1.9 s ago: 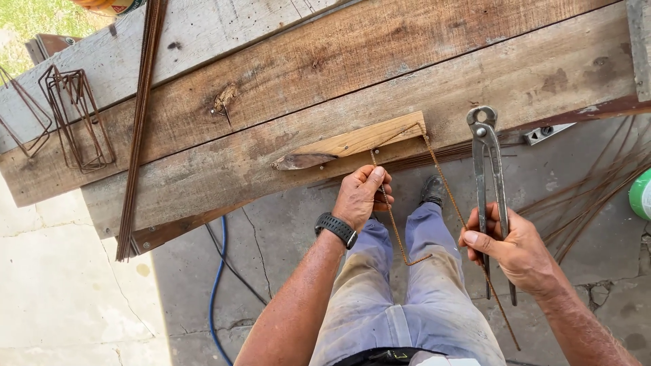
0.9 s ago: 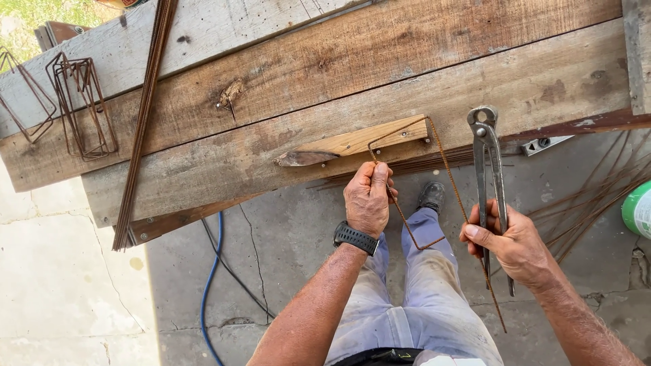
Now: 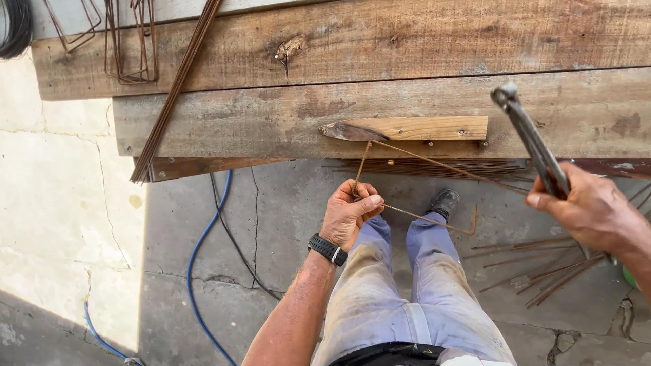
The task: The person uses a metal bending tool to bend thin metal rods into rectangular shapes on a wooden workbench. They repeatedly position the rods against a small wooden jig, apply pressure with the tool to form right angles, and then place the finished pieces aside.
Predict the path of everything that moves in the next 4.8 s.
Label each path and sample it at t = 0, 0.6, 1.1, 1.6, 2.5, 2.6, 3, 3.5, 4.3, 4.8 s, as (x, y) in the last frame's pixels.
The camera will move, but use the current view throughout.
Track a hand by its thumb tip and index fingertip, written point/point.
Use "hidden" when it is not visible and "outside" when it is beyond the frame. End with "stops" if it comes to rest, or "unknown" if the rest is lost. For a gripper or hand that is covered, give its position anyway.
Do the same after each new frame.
steel pincers: (542, 158) (510, 111) (591, 186) (564, 179) (509, 205) (489, 203) (451, 197) (494, 214) (577, 151) (534, 121)
thin bent metal rod: (427, 188) (422, 172) (425, 168) (422, 171) (421, 171) (423, 170) (419, 172) (420, 170) (442, 160) (454, 185)
left hand: (378, 198)/(363, 198) (359, 157)/(375, 183) (360, 146)/(373, 171) (359, 148)/(371, 173) (362, 146)/(376, 170) (363, 146)/(376, 170) (362, 145)/(376, 171) (362, 144)/(379, 169) (377, 164)/(382, 162) (443, 163)/(445, 180)
right hand: (530, 199)/(540, 198) (516, 147)/(528, 143) (600, 204)/(585, 197) (580, 193)/(549, 195) (482, 250)/(482, 244) (453, 244)/(453, 239) (406, 210)/(411, 210) (469, 240)/(454, 224) (522, 203)/(530, 192) (530, 163)/(525, 160)

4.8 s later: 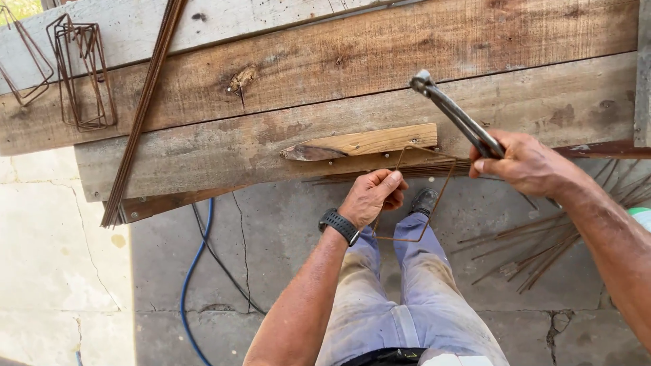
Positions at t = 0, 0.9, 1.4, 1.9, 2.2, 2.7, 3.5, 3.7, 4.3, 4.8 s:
steel pincers: (470, 127) (448, 106) (446, 106) (531, 120) (522, 100) (537, 108) stops
thin bent metal rod: (412, 193) (416, 198) (419, 201) (417, 201) (420, 204) (437, 201) (441, 191) (432, 195) (439, 184) (445, 203)
left hand: (398, 174)/(404, 189) (388, 174)/(397, 197) (387, 172)/(396, 196) (387, 182)/(402, 201) (396, 199)/(402, 208) (407, 185)/(414, 194) (406, 176)/(413, 184) (398, 177)/(404, 185) (407, 173)/(413, 182) (418, 197)/(423, 207)
right hand: (477, 164)/(473, 161) (451, 145)/(456, 139) (448, 145)/(456, 134) (530, 150)/(537, 142) (512, 132)/(526, 120) (454, 163)/(445, 164) (450, 159)/(444, 159) (450, 159)/(443, 159) (454, 158)/(446, 159) (452, 154)/(444, 149)

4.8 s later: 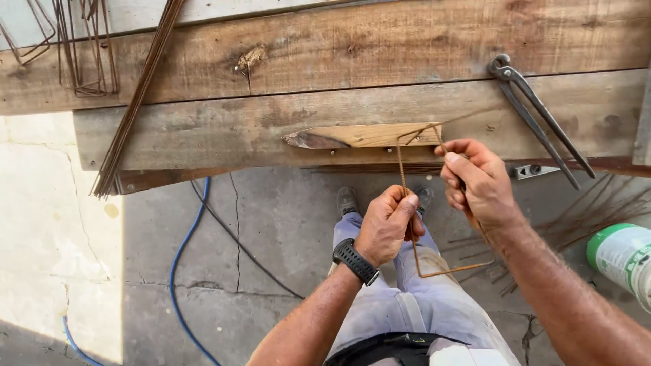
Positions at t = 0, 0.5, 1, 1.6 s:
thin bent metal rod: (439, 199) (427, 188) (498, 227) (558, 275)
left hand: (414, 191)/(418, 201) (405, 186)/(410, 193) (479, 206)/(475, 225) (451, 129)/(453, 154)
right hand: (451, 152)/(444, 146) (440, 224)/(435, 223) (493, 298)/(482, 283) (570, 275)/(560, 265)

